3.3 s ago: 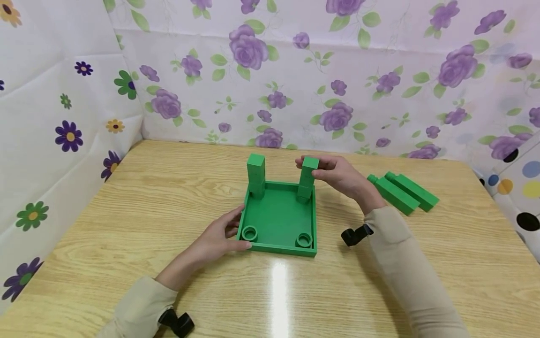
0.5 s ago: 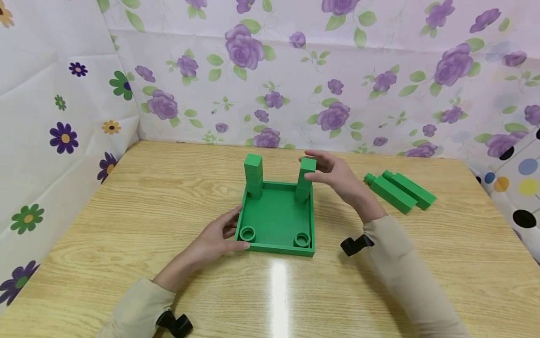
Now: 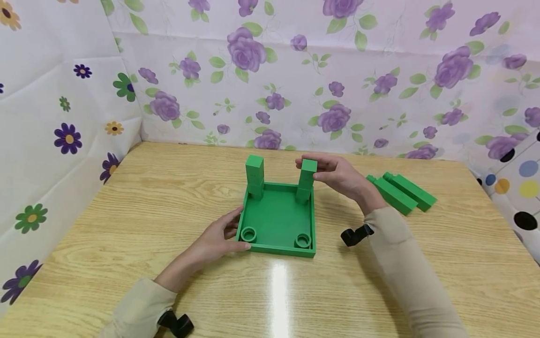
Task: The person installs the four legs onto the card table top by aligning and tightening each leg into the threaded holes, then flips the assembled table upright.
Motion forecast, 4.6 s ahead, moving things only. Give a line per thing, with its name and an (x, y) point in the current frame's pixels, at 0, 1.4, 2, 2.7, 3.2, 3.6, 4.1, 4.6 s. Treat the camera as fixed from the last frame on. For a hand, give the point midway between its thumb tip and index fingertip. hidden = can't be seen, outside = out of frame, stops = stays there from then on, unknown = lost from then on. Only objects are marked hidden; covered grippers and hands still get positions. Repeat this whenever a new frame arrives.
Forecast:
right hand: (302, 165) (299, 171) (301, 170) (301, 170) (300, 170) (300, 171) (335, 179) (379, 183)

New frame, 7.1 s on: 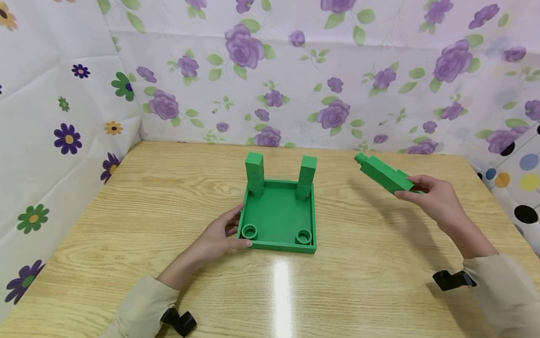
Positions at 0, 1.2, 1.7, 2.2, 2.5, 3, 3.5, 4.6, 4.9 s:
green square table leg: (385, 176) (345, 180) (310, 190) (275, 206) (259, 207) (246, 212) stops
right hand: (393, 185) (351, 163) (308, 171) (271, 185) (253, 187) (241, 193) (240, 201) stops

